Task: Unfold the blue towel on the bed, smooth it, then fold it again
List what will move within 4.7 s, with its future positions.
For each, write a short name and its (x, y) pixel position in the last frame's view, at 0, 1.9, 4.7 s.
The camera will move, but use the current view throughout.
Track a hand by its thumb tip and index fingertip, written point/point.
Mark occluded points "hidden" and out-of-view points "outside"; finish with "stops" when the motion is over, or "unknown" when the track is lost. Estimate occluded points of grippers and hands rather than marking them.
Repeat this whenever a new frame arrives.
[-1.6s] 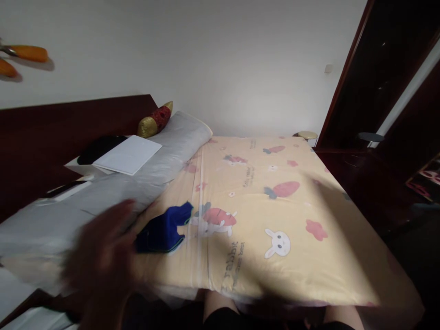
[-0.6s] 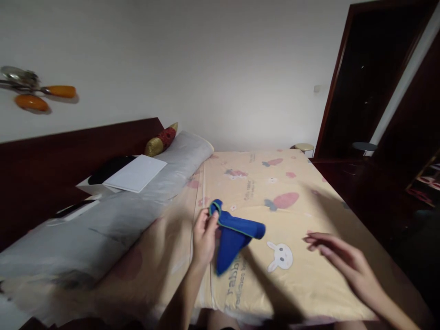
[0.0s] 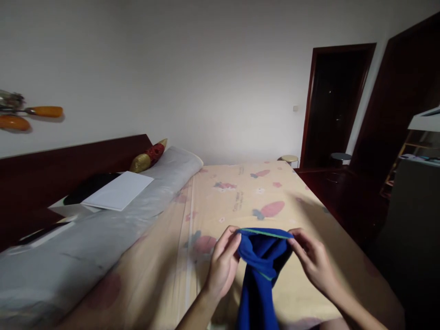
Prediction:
blue towel: (261, 268) (269, 300) (265, 261)
left hand: (241, 235)/(242, 236) (172, 272)/(175, 269) (196, 302)/(201, 309)

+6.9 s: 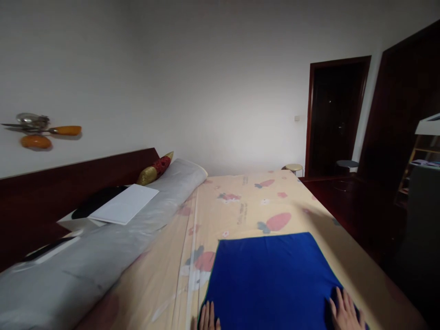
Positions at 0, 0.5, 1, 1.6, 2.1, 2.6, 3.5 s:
right hand: (327, 306)/(331, 289) (273, 290)/(269, 276) (308, 281)/(309, 263) (307, 257)/(310, 245) (271, 251)/(268, 241) (305, 243)/(307, 234) (275, 244)/(275, 234)

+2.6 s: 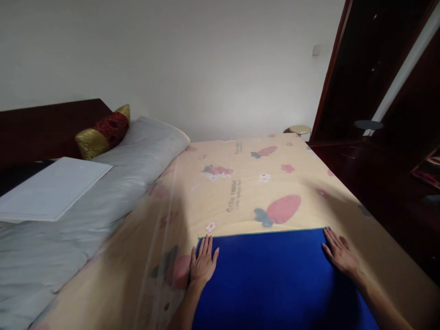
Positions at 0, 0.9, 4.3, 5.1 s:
left hand: (218, 250)/(211, 236) (258, 250)/(255, 234) unknown
right hand: (323, 245)/(325, 230) (280, 249)/(281, 232) (325, 328)/(327, 300) (301, 293)/(302, 269)

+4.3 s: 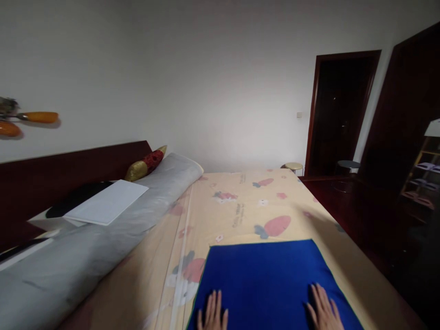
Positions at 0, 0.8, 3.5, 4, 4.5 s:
blue towel: (267, 286) (267, 286) (265, 280) (266, 275) (267, 252)
right hand: (306, 310)/(308, 290) (288, 283)/(289, 264) unknown

